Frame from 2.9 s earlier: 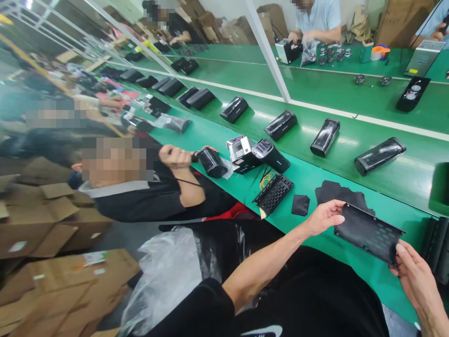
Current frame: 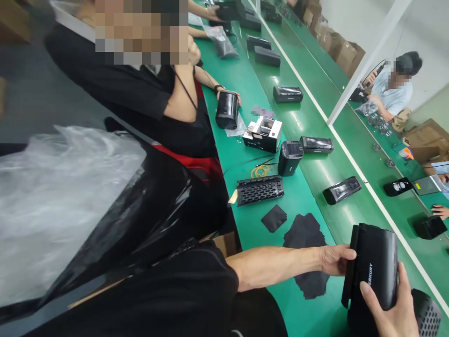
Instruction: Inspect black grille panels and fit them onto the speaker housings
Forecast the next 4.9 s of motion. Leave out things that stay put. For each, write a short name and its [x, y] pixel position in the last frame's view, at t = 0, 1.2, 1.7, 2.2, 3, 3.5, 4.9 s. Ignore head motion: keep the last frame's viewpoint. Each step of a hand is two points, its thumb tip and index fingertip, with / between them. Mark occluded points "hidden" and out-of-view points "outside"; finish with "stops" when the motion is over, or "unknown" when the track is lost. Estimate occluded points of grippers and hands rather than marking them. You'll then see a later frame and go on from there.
black speaker housing: [375, 267] [386, 291] [405, 323] [402, 331] [354, 293] [353, 300] [391, 272]
black perforated grille panel: [350, 267] [362, 265] hidden hidden hidden hidden [399, 270]
left hand: [356, 260]/[367, 262] [370, 276]/[377, 250] [374, 289]/[408, 243] [352, 271]/[361, 256] [340, 302]/[359, 251] [335, 269]/[342, 238] [373, 324]/outside

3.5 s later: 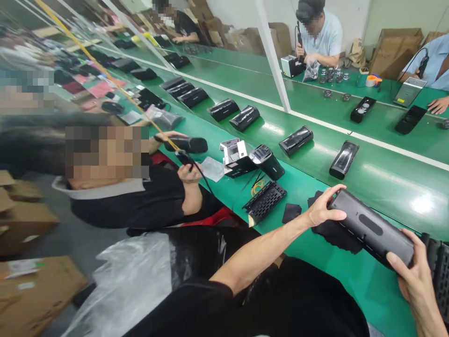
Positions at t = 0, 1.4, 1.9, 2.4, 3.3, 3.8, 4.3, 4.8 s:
black speaker housing: [370, 227] [399, 186] stops
black perforated grille panel: hidden outside [408, 246] [375, 238] [353, 220] [351, 217] [352, 220] [352, 238]
black mesh cloth sheet: hidden hidden [334, 221] [329, 221] [350, 246] [351, 232] [352, 234] [356, 243]
left hand: [345, 215]/[345, 189] [379, 235]/[390, 254] [325, 225]/[320, 223] [318, 213]/[314, 219] [347, 237]/[345, 227] [342, 211]/[342, 207] [344, 212]/[338, 211] [342, 219]/[334, 216]
right hand: [386, 249]/[400, 230] [444, 320]/[407, 310] unknown

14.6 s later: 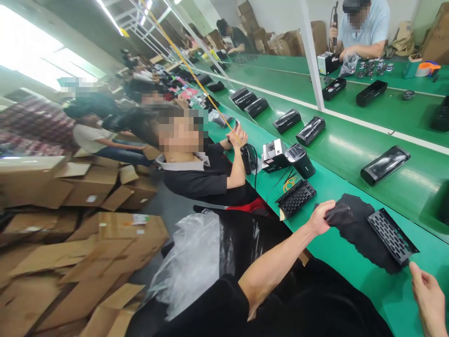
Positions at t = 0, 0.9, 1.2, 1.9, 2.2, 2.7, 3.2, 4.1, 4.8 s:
black perforated grille panel: [392, 237] [388, 237] [386, 238] [401, 262] [400, 269] [408, 275] [408, 276] [405, 270] [400, 262]
black mesh cloth sheet: [344, 215] [386, 239] [383, 241] [398, 262] [397, 269] [405, 274] [405, 276] [403, 271] [397, 262]
left hand: [337, 204]/[340, 210] [377, 221]/[376, 218] [375, 217]/[375, 215] [388, 234]/[379, 227] [388, 240]/[379, 231] [378, 258]/[384, 230] [376, 255]/[383, 228] [378, 240]/[381, 227] [376, 236]/[378, 223]
right hand: [405, 259]/[410, 270] [403, 246]/[411, 256] [409, 247]/[411, 252] [435, 275]/[433, 268] [438, 285]/[432, 274] [443, 291]/[434, 279] [440, 289]/[436, 276] [441, 285]/[436, 273] [443, 278]/[435, 272]

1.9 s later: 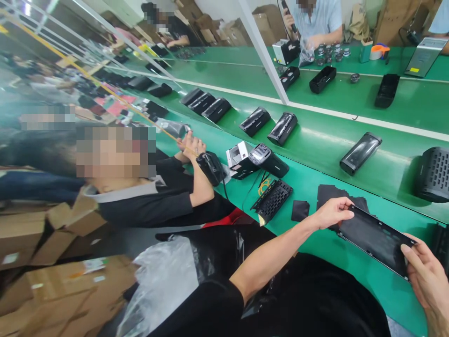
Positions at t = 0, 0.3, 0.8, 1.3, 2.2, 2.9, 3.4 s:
black perforated grille panel: [375, 240] [374, 246] [381, 250] [381, 250] [379, 246] [374, 239] [371, 234]
black mesh cloth sheet: [373, 240] [373, 246] [379, 250] [379, 250] [377, 246] [372, 239] [370, 234]
left hand: [359, 217]/[353, 212] [359, 223]/[353, 216] [352, 243]/[357, 214] [350, 241]/[356, 212] [351, 225]/[354, 211] [349, 222]/[352, 208] [345, 217]/[351, 207]
right hand: [401, 244]/[401, 236] [404, 251]/[401, 242] [409, 255]/[403, 246] [407, 254]/[404, 243] [407, 251]/[404, 240] [408, 244]/[404, 240] unknown

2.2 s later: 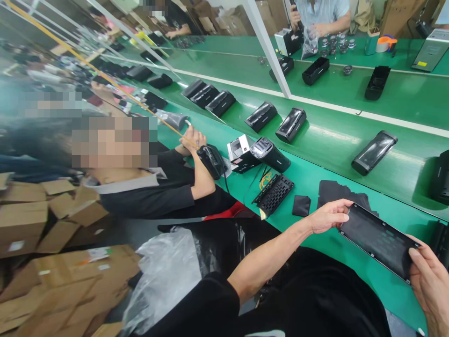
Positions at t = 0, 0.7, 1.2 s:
black perforated grille panel: [379, 242] [374, 235] [372, 229]
black mesh cloth sheet: [377, 242] [373, 235] [371, 229]
left hand: [353, 221]/[356, 207] [351, 217]/[353, 204] [347, 213]/[352, 203]

